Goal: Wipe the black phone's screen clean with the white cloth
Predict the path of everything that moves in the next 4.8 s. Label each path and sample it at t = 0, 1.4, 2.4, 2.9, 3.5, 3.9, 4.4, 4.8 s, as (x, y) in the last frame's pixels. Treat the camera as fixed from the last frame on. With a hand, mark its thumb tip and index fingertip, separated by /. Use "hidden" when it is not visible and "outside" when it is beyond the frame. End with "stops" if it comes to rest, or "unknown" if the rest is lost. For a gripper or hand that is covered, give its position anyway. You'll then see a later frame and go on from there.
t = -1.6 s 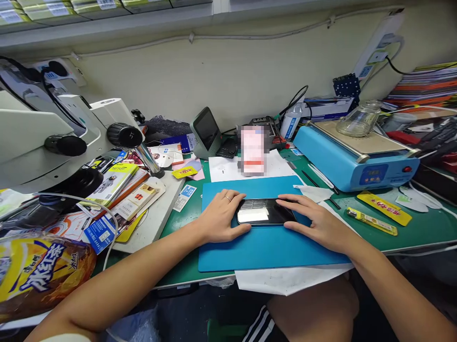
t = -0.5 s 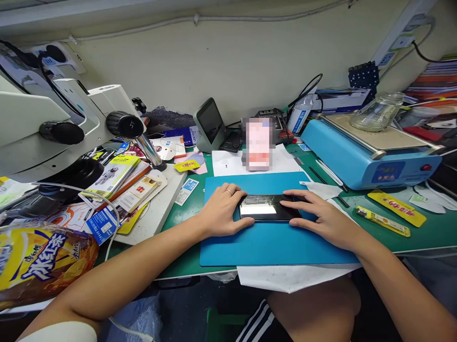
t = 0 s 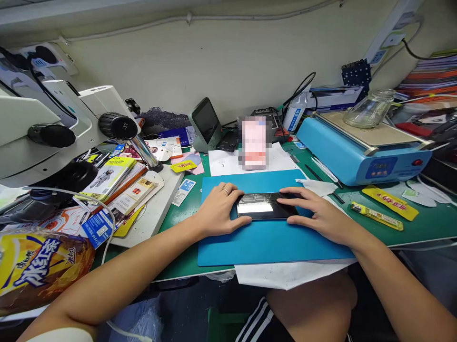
white cloth: (318, 188) (318, 188) (318, 188) (318, 188) (320, 192) (316, 190) (305, 192) (254, 208)
right hand: (286, 218)/(275, 200) (287, 218)/(275, 203) (284, 222)/(274, 201) (285, 217)/(274, 202) (306, 191)/(300, 177) (308, 189)/(303, 188) (303, 189)/(296, 190) (253, 220)/(242, 214)

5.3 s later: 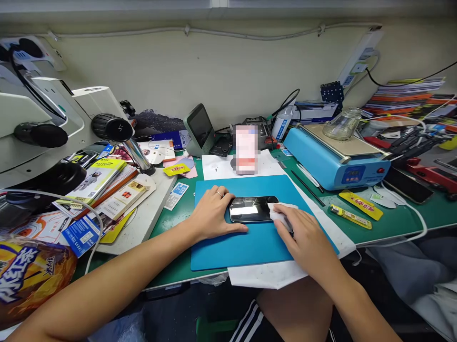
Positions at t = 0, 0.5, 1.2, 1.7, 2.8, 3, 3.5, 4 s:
white cloth: (283, 213) (250, 212) (265, 213) (272, 220) (259, 207) (280, 207) (285, 211) (289, 214)
right hand: (277, 219)/(272, 207) (254, 223)/(240, 214) (269, 220)/(253, 209) (280, 229)/(262, 213) (241, 223)/(242, 200) (261, 217)/(263, 198) (268, 227)/(272, 202) (276, 239)/(279, 207)

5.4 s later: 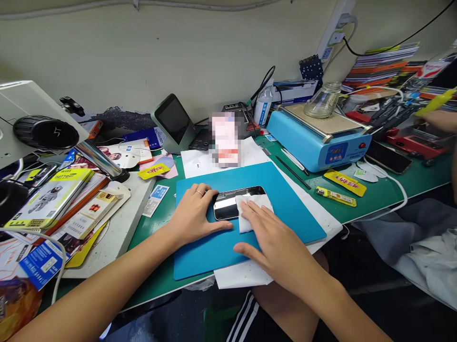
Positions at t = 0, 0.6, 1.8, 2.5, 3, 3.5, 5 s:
white cloth: (254, 210) (240, 194) (230, 206) (232, 204) (222, 193) (260, 195) (262, 195)
left hand: (234, 226)/(220, 193) (208, 208)/(216, 180) (210, 208)/(217, 185) (210, 205)/(216, 185) (217, 216)/(211, 215) (203, 194)/(206, 198) (234, 215)/(220, 190)
right hand: (234, 245)/(238, 203) (214, 235)/(225, 190) (215, 250)/(211, 216) (222, 236)/(216, 210) (210, 226)/(206, 194) (247, 217)/(244, 189) (243, 220)/(243, 185)

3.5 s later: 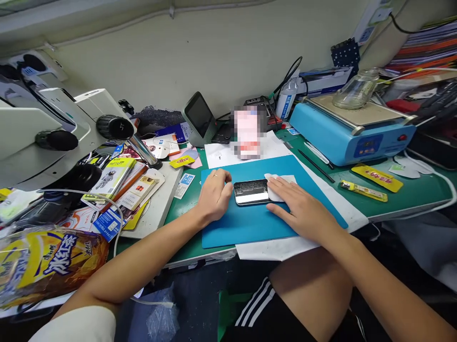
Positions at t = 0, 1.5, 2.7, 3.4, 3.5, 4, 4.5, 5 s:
left hand: (229, 181)/(230, 185) (255, 202)/(242, 180) (255, 205)/(242, 185) (255, 206)/(245, 184) (255, 206)/(245, 183) (254, 205)/(240, 179) (231, 217)/(224, 194) (242, 198)/(239, 182)
right hand: (268, 204)/(264, 180) (264, 206)/(264, 177) (274, 208)/(264, 190) (281, 210)/(261, 200) (280, 209)/(262, 197) (281, 203)/(268, 195) (279, 203)/(269, 190) (272, 204)/(264, 193)

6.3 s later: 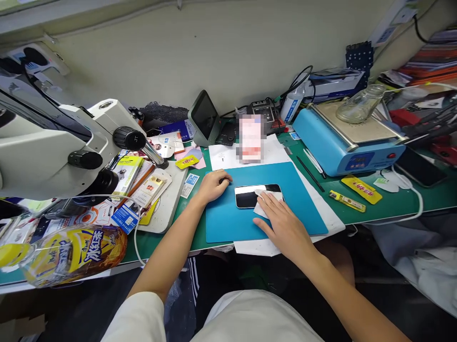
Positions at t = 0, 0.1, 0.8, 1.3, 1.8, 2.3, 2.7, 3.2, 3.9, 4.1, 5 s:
white cloth: (268, 201) (271, 199) (282, 201) (281, 196) (261, 196) (269, 195) (270, 196) (269, 197) (269, 197) (254, 203) (276, 197)
right hand: (254, 218)/(254, 195) (256, 212)/(259, 191) (260, 219)/(269, 191) (265, 210)/(269, 189) (250, 218)/(248, 194) (258, 219)/(255, 200) (260, 217)/(257, 201) (260, 216)/(257, 201) (259, 215)/(255, 200) (244, 222)/(241, 203) (261, 213)/(263, 188)

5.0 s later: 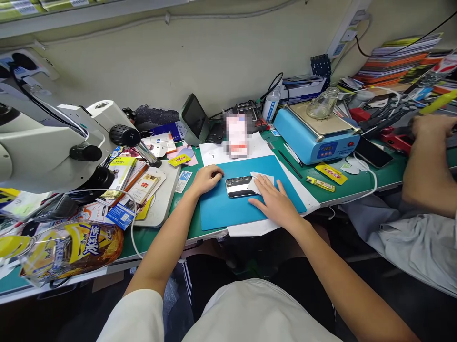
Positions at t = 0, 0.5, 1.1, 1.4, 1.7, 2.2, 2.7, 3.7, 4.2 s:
white cloth: (262, 182) (263, 181) (260, 181) (233, 187) (241, 184) (264, 191) (263, 183) (235, 195) (234, 190)
right hand: (250, 197)/(251, 176) (250, 192)/(254, 174) (247, 194)/(250, 177) (222, 207)/(224, 185) (232, 199)/(228, 181) (255, 203)/(255, 187) (250, 194)/(252, 180) (227, 202)/(225, 194) (225, 196)/(226, 190)

